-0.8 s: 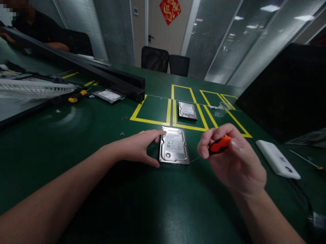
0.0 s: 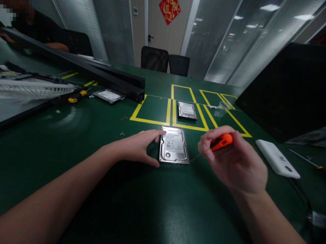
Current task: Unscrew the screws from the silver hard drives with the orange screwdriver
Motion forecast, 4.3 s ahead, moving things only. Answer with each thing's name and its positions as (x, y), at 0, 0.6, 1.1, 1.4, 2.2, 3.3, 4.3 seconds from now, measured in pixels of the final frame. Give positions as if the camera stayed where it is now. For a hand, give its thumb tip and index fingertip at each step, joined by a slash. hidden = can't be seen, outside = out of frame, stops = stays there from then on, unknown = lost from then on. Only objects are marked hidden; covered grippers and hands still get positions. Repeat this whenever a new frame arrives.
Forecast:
right hand: (237, 132)/(214, 138) (227, 139)/(220, 138) (227, 138)/(220, 135) (220, 142)/(218, 139) (231, 134)/(212, 136) (233, 135)/(217, 133) (236, 132)/(214, 137)

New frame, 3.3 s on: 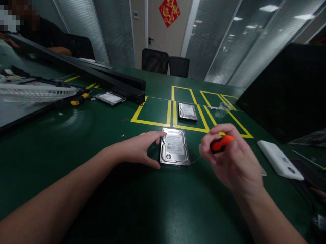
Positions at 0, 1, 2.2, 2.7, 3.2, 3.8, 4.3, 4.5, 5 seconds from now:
orange and black screwdriver: (217, 146) (217, 145) (251, 137) (250, 137) (247, 135) (241, 134) (239, 134) (240, 135) (233, 134)
silver hard drive: (175, 147) (175, 147) (176, 146) (176, 147) (170, 135) (164, 118) (161, 107) stops
left hand: (160, 168)/(166, 134) (160, 168)/(167, 134) (177, 165)/(179, 150) (182, 166)/(180, 159) (173, 151)/(173, 146) (167, 128)/(165, 126) (163, 116)/(162, 115) (171, 117)/(171, 108) (196, 129)/(193, 118)
right hand: (233, 137)/(216, 135) (236, 134)/(214, 139) (242, 132)/(235, 136) (240, 132)/(232, 139) (237, 131)/(230, 138) (233, 131)/(226, 138) (231, 131)/(224, 139) (233, 131)/(225, 139) (225, 132)/(223, 138)

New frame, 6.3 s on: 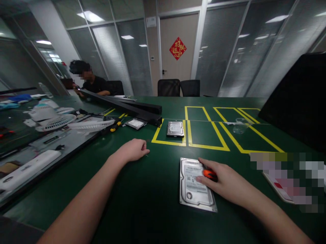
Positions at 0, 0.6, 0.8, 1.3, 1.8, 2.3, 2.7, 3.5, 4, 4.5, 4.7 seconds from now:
orange and black screwdriver: (208, 174) (207, 175) (208, 173) (207, 174) (205, 175) (205, 175) (206, 175) (227, 152) (189, 134) (184, 140) (184, 139)
left hand: (148, 152)/(144, 153) (149, 152)/(144, 157) (148, 153)/(144, 157) (165, 149)/(162, 153) (179, 155)/(177, 159) (180, 156)/(177, 160) (180, 158)/(177, 160) (175, 161)/(177, 159) (179, 167)/(176, 162) stops
right hand: (197, 176)/(198, 159) (197, 175)/(198, 159) (197, 175)/(198, 159) (196, 177)/(196, 159) (195, 178)/(194, 160) (195, 179)/(194, 160) (195, 178)/(194, 160) (213, 148)/(208, 148) (194, 116)/(188, 132) (186, 126)/(182, 137) (186, 126)/(181, 138)

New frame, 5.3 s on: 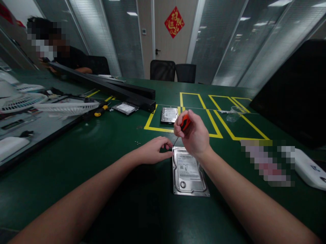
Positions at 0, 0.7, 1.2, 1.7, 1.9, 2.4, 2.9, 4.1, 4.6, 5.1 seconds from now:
right hand: (188, 109)/(181, 123) (179, 111)/(181, 117) (181, 107)/(179, 115) (181, 108)/(177, 116) (181, 109)/(178, 117) (178, 110)/(182, 116) (181, 109)/(182, 115) (178, 109)/(182, 116) (179, 109)/(183, 116) (185, 106)/(180, 117)

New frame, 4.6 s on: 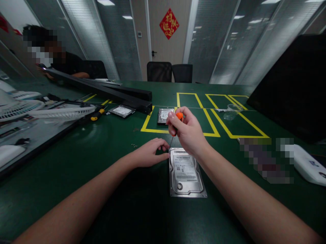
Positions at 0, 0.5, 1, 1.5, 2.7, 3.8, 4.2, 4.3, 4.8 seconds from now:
right hand: (171, 110)/(176, 117) (176, 107)/(173, 118) (178, 105)/(170, 118) (175, 107)/(171, 117) (176, 107)/(170, 118) (170, 112)/(175, 117) (171, 111)/(175, 118) (172, 110)/(176, 117) (176, 107)/(175, 117)

